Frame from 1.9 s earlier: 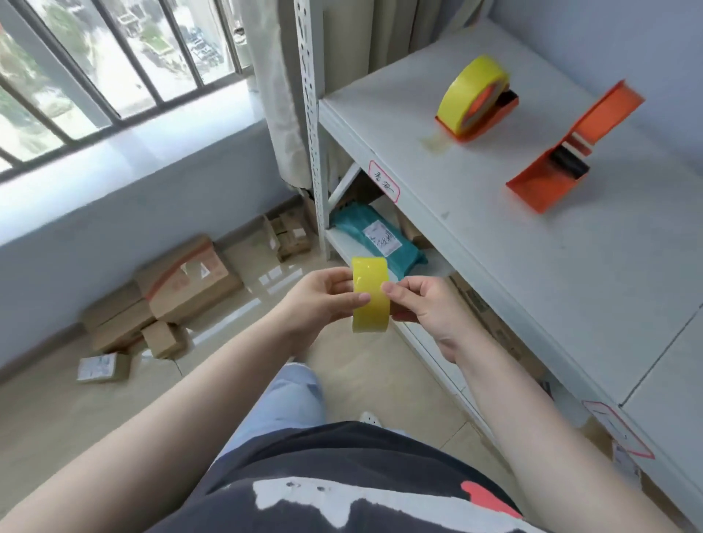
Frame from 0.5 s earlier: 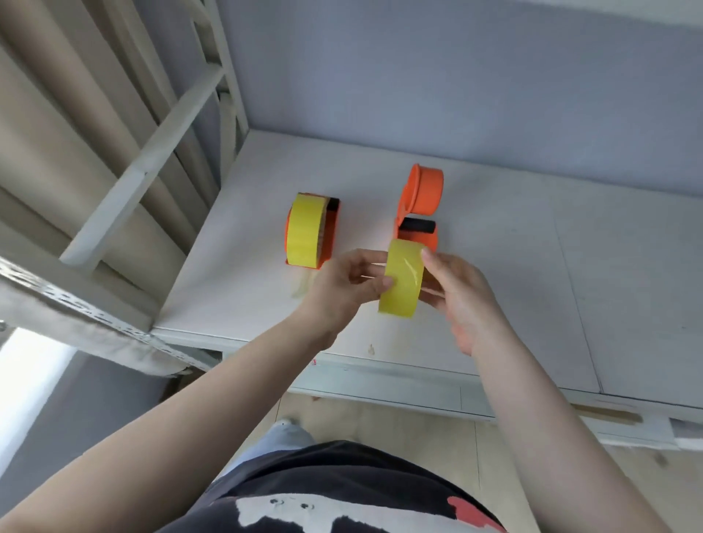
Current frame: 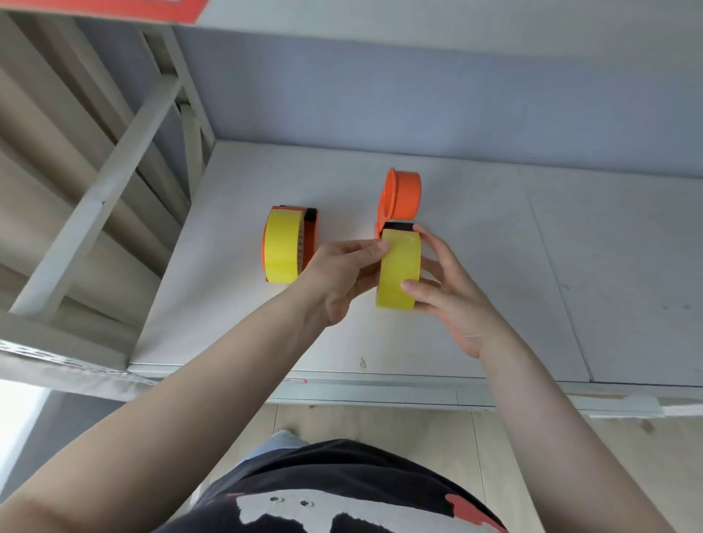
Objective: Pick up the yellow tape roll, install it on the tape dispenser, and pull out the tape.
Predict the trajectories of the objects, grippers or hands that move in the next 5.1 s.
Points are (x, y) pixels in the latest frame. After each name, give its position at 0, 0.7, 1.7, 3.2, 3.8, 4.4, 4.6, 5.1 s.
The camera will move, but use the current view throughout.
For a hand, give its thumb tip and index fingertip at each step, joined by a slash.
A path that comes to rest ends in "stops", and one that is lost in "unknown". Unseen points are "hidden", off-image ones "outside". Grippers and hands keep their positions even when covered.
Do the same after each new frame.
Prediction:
yellow tape roll: (399, 269) (447, 239) (403, 270) (395, 283) (391, 290) (385, 287) (386, 290) (379, 296)
orange tape dispenser: (399, 209) (398, 234) (400, 254) (401, 270) (395, 277) (390, 272) (391, 271) (387, 277)
left hand: (386, 245)/(395, 250) (398, 185)/(389, 190) (399, 255)/(415, 257) (396, 258)/(403, 276) (398, 268)/(393, 278) (397, 269)/(392, 273) (395, 283)/(390, 278) (390, 290)/(387, 293)
right hand: (401, 284)/(413, 228) (463, 214)/(451, 221) (411, 242)/(420, 231) (423, 256)/(422, 262) (440, 248)/(425, 256) (425, 239)/(436, 223) (440, 227)/(455, 216) (435, 209)/(452, 200)

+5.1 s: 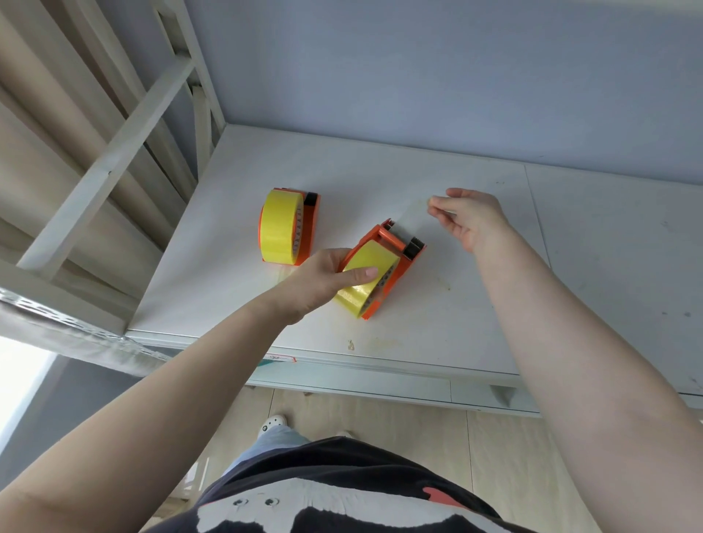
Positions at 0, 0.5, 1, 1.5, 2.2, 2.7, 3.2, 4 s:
yellow tape roll: (368, 277) (366, 279) (339, 280) (334, 201) (364, 206) (372, 239) stops
orange tape dispenser: (382, 264) (387, 270) (378, 278) (373, 199) (370, 201) (375, 233) stops
left hand: (378, 271)/(377, 276) (381, 296)/(376, 289) (342, 269)/(342, 291) (316, 169)/(336, 197) (371, 189)/(380, 195) (378, 226)/(383, 229) (379, 228)/(384, 232) (365, 231)/(366, 230)
right hand: (432, 198)/(450, 190) (446, 191)/(465, 185) (487, 198)/(498, 190) (454, 260)/(457, 253) (368, 273)/(369, 269) (371, 294)/(375, 294) (361, 301)/(366, 305) (376, 238)/(393, 236)

